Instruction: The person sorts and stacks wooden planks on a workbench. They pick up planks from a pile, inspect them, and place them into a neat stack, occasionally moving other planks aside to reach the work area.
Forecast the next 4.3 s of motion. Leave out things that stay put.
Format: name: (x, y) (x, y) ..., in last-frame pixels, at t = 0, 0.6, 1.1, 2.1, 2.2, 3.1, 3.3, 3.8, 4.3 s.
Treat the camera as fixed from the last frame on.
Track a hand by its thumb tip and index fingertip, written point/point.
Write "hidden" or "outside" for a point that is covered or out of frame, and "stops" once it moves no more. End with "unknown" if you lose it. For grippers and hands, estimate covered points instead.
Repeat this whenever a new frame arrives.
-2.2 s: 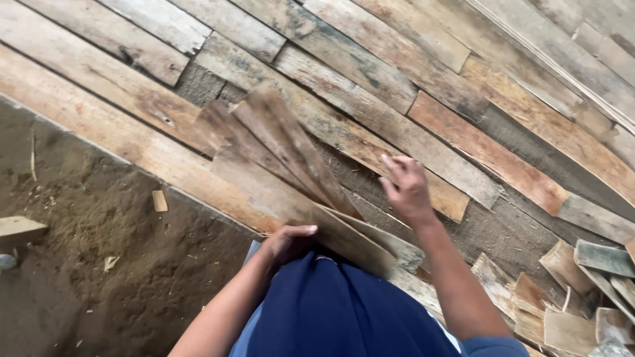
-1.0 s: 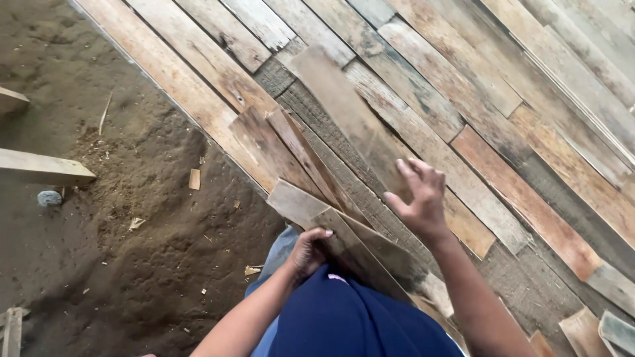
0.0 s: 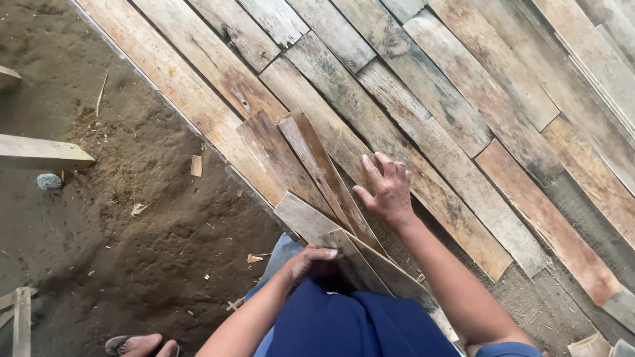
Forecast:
bundle of thin wooden planks: (317, 196) (314, 197) (302, 215) (311, 211) (319, 215) (345, 223) (344, 219) (300, 232) (293, 233)
tan plank with jagged end: (325, 121) (321, 119) (327, 131) (335, 134) stops
brown plank with white patches: hidden hidden hidden (381, 262) (387, 271) (411, 304) (403, 294) (403, 213) (363, 219)
grey plank with dark frayed end: (347, 243) (345, 246) (334, 261) (356, 234) (363, 240) (379, 292) (370, 285) (339, 280) (329, 282)
left hand: (335, 257)/(341, 247) (338, 258)/(343, 244) (322, 269)/(330, 252) (333, 240)/(343, 232) (339, 246)/(348, 238) (369, 289)/(381, 274) (361, 286)/(370, 267) (315, 282)/(323, 260) (301, 282)/(311, 263)
right hand: (356, 188)/(364, 159) (354, 187)/(364, 158) (380, 203)/(382, 185) (450, 329)/(464, 310) (462, 337)/(467, 321) (431, 321)/(429, 309) (426, 304)/(423, 295) (448, 273)/(451, 252) (391, 257)/(396, 238)

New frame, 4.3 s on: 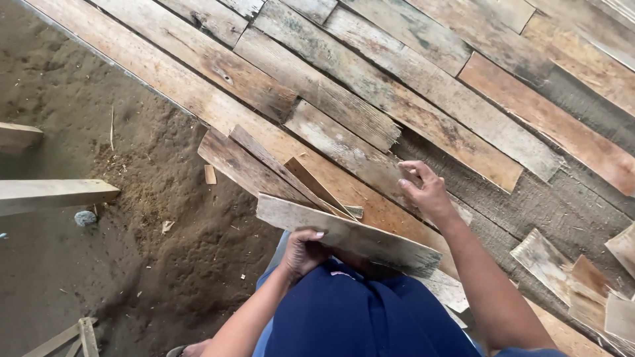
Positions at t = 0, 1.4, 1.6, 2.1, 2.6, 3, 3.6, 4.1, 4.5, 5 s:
bundle of thin wooden planks: (303, 196) (315, 147) (329, 120) (334, 182) (347, 196) (362, 198) (358, 188) (359, 187) (364, 189) (360, 155)
brown plank with white patches: (362, 162) (390, 181) stops
grey plank with dark frayed end: (347, 235) (361, 195) (373, 181) (469, 176) (454, 183) stops
left hand: (320, 239)/(327, 222) (351, 198)/(357, 195) (361, 206)/(363, 198) (340, 204)/(343, 199) (357, 216)/(358, 205) (373, 214)/(372, 204) (367, 208)/(367, 200) (367, 209)/(367, 201) (371, 208)/(372, 202) (376, 171)/(362, 159)
right hand: (395, 187)/(396, 167) (397, 245)/(406, 195) (408, 241)/(431, 194) (488, 234)/(517, 196) (474, 226)/(491, 190) (469, 225)/(484, 191) (483, 227)/(503, 199) (521, 256)/(538, 227) (497, 247)/(514, 230) (451, 251)/(447, 221)

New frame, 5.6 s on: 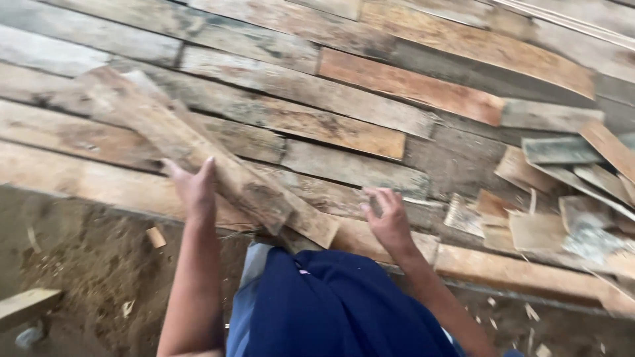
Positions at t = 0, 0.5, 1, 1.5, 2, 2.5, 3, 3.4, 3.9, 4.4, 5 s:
left hand: (213, 159)/(168, 157) (360, 191)/(376, 185) (367, 190)/(379, 182) (366, 190)/(379, 184) (366, 188)/(377, 184) (368, 187)/(376, 185) (371, 190)/(377, 185) (371, 190)/(375, 183) (370, 189)/(376, 184) (376, 192)/(380, 184) (377, 196)/(385, 178)
right hand: (362, 207)/(363, 192) (420, 209)/(427, 198) (415, 207)/(420, 200) (403, 208)/(411, 198) (403, 196)/(405, 199) (404, 199)/(406, 199) (389, 198)/(392, 195) (381, 194)/(388, 195) (426, 194)/(426, 192) (413, 208)/(416, 202) (410, 217)/(419, 207)

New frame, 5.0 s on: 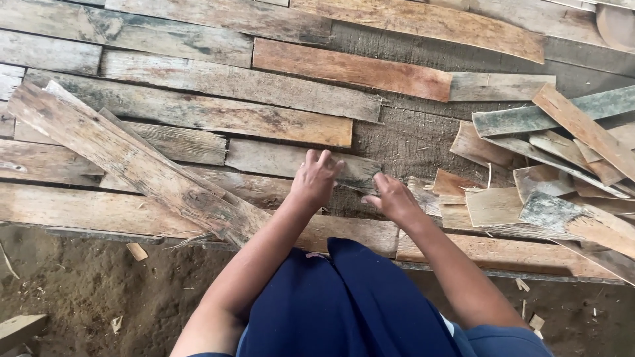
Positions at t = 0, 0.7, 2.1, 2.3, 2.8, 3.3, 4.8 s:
bundle of thin wooden planks: (129, 161) (129, 161) (129, 161) (129, 161) (129, 161) (129, 161) (119, 169)
left hand: (333, 186)/(338, 167) (337, 186)/(339, 165) (334, 186)/(337, 166) (334, 186)/(337, 166) (322, 188)/(310, 164) (311, 185)/(294, 162) (194, 200)/(182, 201)
right hand: (370, 204)/(378, 193) (365, 192)/(366, 189) (378, 192)/(378, 201) (395, 221)/(390, 220) (376, 197)/(384, 182) (370, 182)/(383, 169) (210, 207)/(219, 184)

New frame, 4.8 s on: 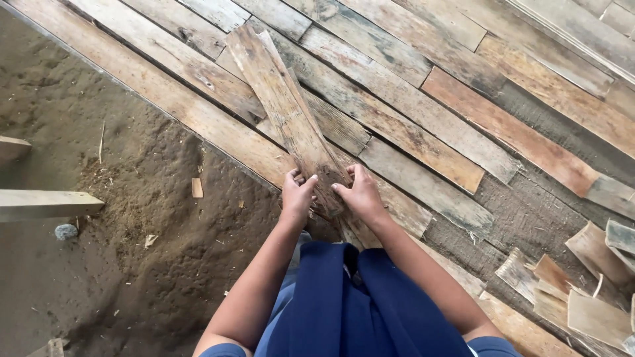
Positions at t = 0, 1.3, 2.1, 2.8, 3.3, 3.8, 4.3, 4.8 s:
bundle of thin wooden planks: (290, 124) (315, 196) (389, 205) (553, 288) (556, 282) (551, 273) (568, 260) (575, 246)
short grey plank: (612, 195) (612, 195) (612, 195) (612, 195) (612, 195) (612, 195) (612, 195) outside
left hand: (318, 175)/(300, 170) (317, 203)/(298, 152) (381, 211)/(377, 162) (532, 277)/(534, 264) (530, 279)/(530, 263) (526, 291)/(522, 274) (537, 289)/(545, 273) (550, 281)/(554, 267)
right hand: (333, 187)/(347, 172) (482, 266)/(488, 255) (511, 352)/(511, 344) outside outside outside outside outside

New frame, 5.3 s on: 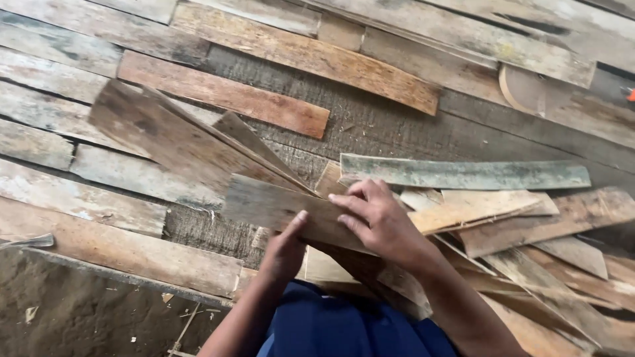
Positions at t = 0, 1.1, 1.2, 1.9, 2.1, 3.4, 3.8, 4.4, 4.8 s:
bundle of thin wooden planks: (228, 174) (198, 187) (197, 192) (255, 190) (251, 189) (226, 225) (304, 200) (275, 195) (253, 269)
short grey plank: (308, 213) (270, 229) (276, 231) (306, 237) (302, 239) (265, 259) hidden hidden hidden
long green-grey plank: (464, 174) outside (615, 150) (458, 190) (497, 254) stops
pale orange plank with blue-black end: (467, 306) (467, 306) (467, 306) (467, 306) (467, 306) (490, 290) (382, 296) (360, 281) (281, 288)
wide reddish-tan plank: hidden hidden hidden hidden hidden hidden hidden (431, 313) (295, 247)
left hand: (302, 213)/(300, 196) (264, 241)/(260, 221) (271, 246)/(265, 224) (290, 231)/(289, 230) (286, 231)/(288, 232) (262, 260)/(263, 233) (362, 286)/(367, 261) (335, 280)/(337, 261) (233, 269)/(244, 249)
right hand: (348, 212)/(339, 197) outside outside (550, 237)/(578, 243) (475, 210)/(496, 180) (484, 299)/(491, 293) (410, 287)/(400, 278) (362, 288)/(363, 260) (468, 333)/(465, 312)

